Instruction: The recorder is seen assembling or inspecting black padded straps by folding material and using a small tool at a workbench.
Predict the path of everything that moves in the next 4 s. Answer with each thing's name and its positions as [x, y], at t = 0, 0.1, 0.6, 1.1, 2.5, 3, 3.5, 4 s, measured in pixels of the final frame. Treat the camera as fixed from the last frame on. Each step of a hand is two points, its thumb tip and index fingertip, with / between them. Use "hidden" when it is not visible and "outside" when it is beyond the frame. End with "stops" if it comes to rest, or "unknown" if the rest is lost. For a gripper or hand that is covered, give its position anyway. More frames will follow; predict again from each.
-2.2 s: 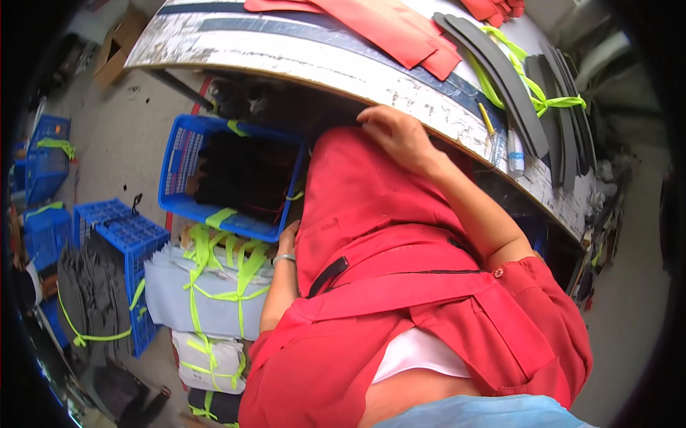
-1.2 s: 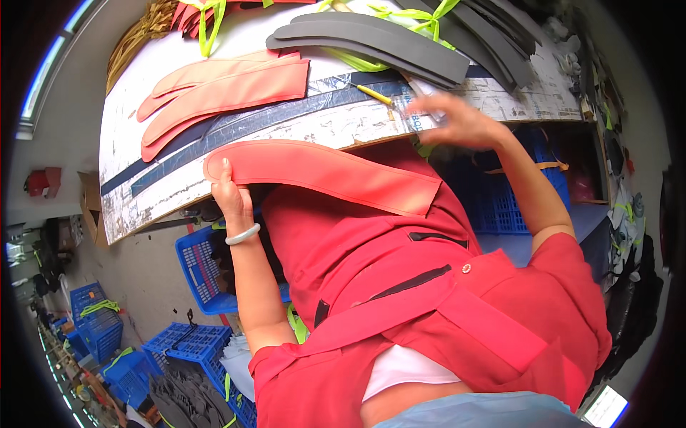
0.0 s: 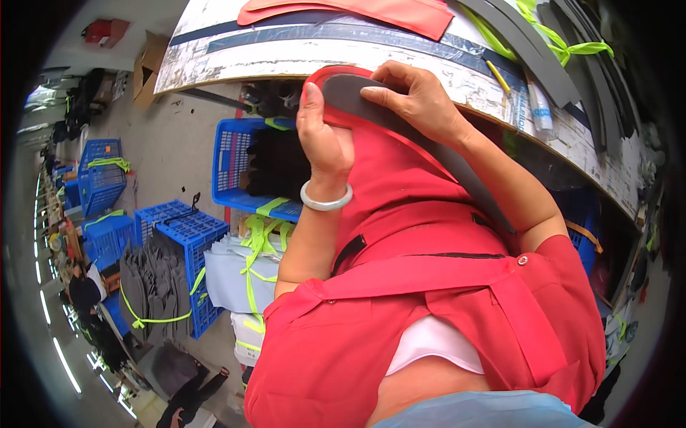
red and black fabric strap sleeve: [370, 126] [359, 133] [354, 124] [393, 112] [374, 124] [361, 109] [283, 109] [323, 124]
gray curved foam strip: [434, 148] [429, 153] [438, 167] [440, 173] [435, 172] [444, 166] [431, 171] [444, 191]
left hand: [303, 85]/[327, 72] [300, 93]/[328, 78] [310, 104]/[347, 84] [350, 127]/[359, 125] [361, 126]/[361, 117] [364, 134]/[370, 148] [330, 91]/[355, 72] [334, 108]/[348, 101]
right hand: [368, 92]/[376, 89] [358, 100]/[371, 93] [356, 107]/[372, 98] [354, 142]/[364, 125] [374, 135]/[373, 131] [376, 107]/[374, 96] [350, 96]/[339, 50] [362, 147]/[347, 114]

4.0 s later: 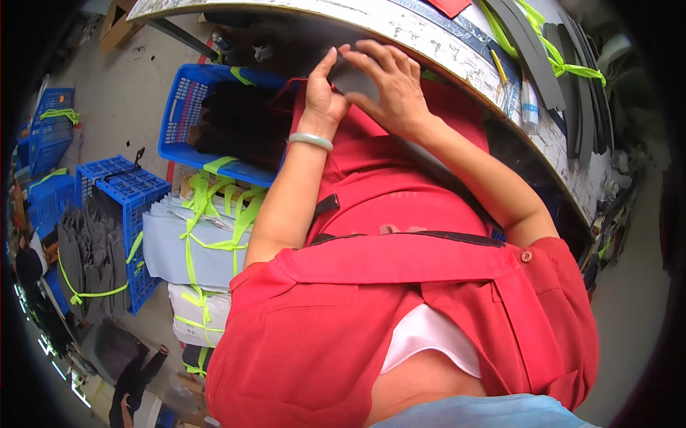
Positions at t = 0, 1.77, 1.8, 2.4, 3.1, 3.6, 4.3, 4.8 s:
red and black fabric strap sleeve: [322, 59] [306, 53] [308, 51] stops
gray curved foam strip: [427, 160] [424, 163] [423, 158] [423, 162] [419, 154] [418, 152] [418, 155] [408, 146]
left hand: [331, 51]/[346, 48] [343, 52]/[357, 56] [343, 53]/[356, 56] [343, 54]/[355, 55] [349, 56]/[355, 54] [347, 55]/[357, 51] [336, 53]/[355, 55] [346, 55]/[353, 52]
right hand: [355, 95]/[350, 56] [366, 110]/[352, 92] [367, 112]/[353, 95] [376, 121]/[362, 100] [368, 115]/[358, 96] [368, 117]/[350, 88] [374, 122]/[355, 93] [367, 111]/[346, 82]

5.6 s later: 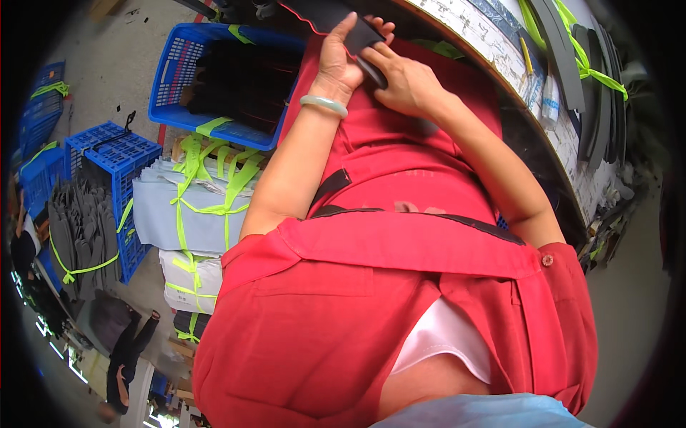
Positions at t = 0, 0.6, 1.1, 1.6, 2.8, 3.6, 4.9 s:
red and black fabric strap sleeve: [324, 15] [331, 14] [329, 19] [333, 16] [347, 24] [281, 14] [288, 3]
gray curved foam strip: [373, 75] [366, 63] [373, 81] [360, 63] [350, 54] hidden hidden
left hand: [353, 16]/[369, 18] [360, 14]/[377, 22] [355, 17]/[366, 18] [352, 11]/[364, 14] [355, 16]/[372, 17] [330, 45]/[339, 39] [342, 29]/[349, 26]
right hand: [384, 88]/[364, 57] [375, 73]/[357, 44] [385, 95]/[367, 60] [375, 77]/[365, 54] [377, 60]/[356, 44] [380, 36]/[373, 16] [401, 61]/[376, 32]

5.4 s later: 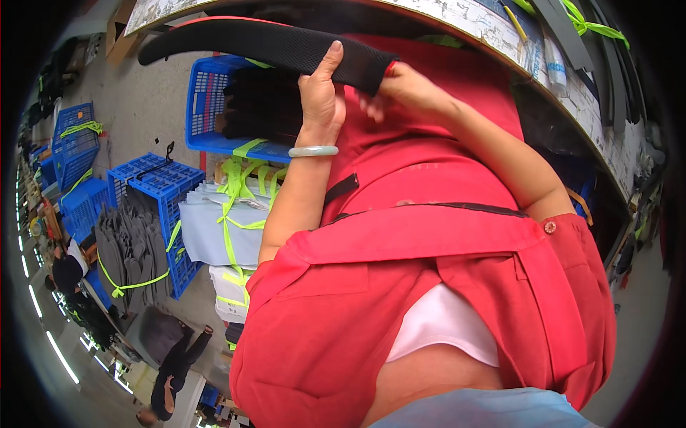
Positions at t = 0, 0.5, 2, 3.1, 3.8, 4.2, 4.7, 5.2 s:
red and black fabric strap sleeve: [273, 45] [278, 43] [297, 70] [362, 54] [378, 69] [398, 80] [412, 84] [120, 104]
left hand: [335, 46]/[334, 42] [329, 50]/[350, 43] [270, 42]/[274, 43] [347, 46]/[339, 30] [337, 51]/[333, 37] [359, 52]/[352, 38] [319, 36]/[333, 29] unknown
right hand: [365, 86]/[360, 93] [379, 57]/[373, 68] [383, 103]/[393, 103] [357, 21]/[365, 24] [345, 36]/[356, 38] [338, 33]/[349, 40] [339, 30]/[350, 36] [500, 5]/[508, 6]

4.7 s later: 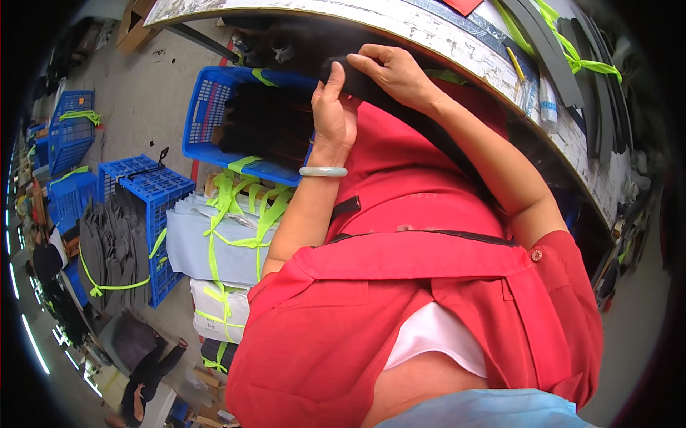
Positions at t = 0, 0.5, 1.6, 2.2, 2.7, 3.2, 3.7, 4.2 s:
red and black fabric strap sleeve: [413, 118] [137, 96] [350, 154] [354, 157] [357, 156] [370, 155] [362, 165] [366, 166]
thin metal needle tool: hidden hidden [400, 107] [398, 118] [401, 114] [401, 128] stops
right hand: [352, 61]/[359, 67] [497, 44]/[504, 45] [418, 116]/[413, 111] [418, 128]/[413, 123] [413, 121]/[400, 126] [421, 135]/[417, 130] [435, 87]/[423, 100] [414, 134]/[411, 131]

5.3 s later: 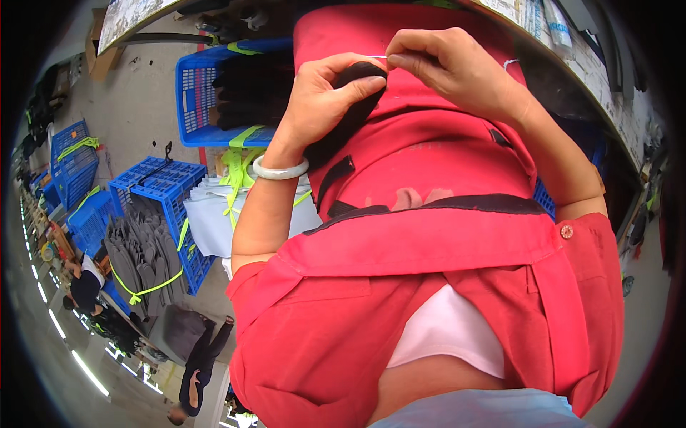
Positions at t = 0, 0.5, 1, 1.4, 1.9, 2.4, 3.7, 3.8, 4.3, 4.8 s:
red and black fabric strap sleeve: [345, 123] [339, 127] [336, 125] [325, 123] [321, 122] [322, 127] [238, 41] [235, 34] [247, 40] [249, 60]
thin metal needle tool: [378, 57] [385, 71] [381, 57] [379, 48] hidden hidden hidden hidden hidden hidden
left hand: [379, 81]/[382, 70] [373, 79]/[379, 70] [372, 71]/[376, 64] [357, 62]/[360, 54] [360, 54]/[364, 22] [370, 63]/[367, 66] [258, 34]/[259, 31] [271, 32]/[272, 29] [334, 54]/[331, 42] [238, 40]/[250, 33]
right hand: [400, 63]/[396, 61] [407, 75]/[405, 72] [395, 63]/[387, 81] [398, 54]/[398, 62] outside [344, 14]/[348, 18] [344, 84]/[335, 86] [338, 66]/[339, 75] [333, 45]/[336, 54] [346, 61]/[360, 64]

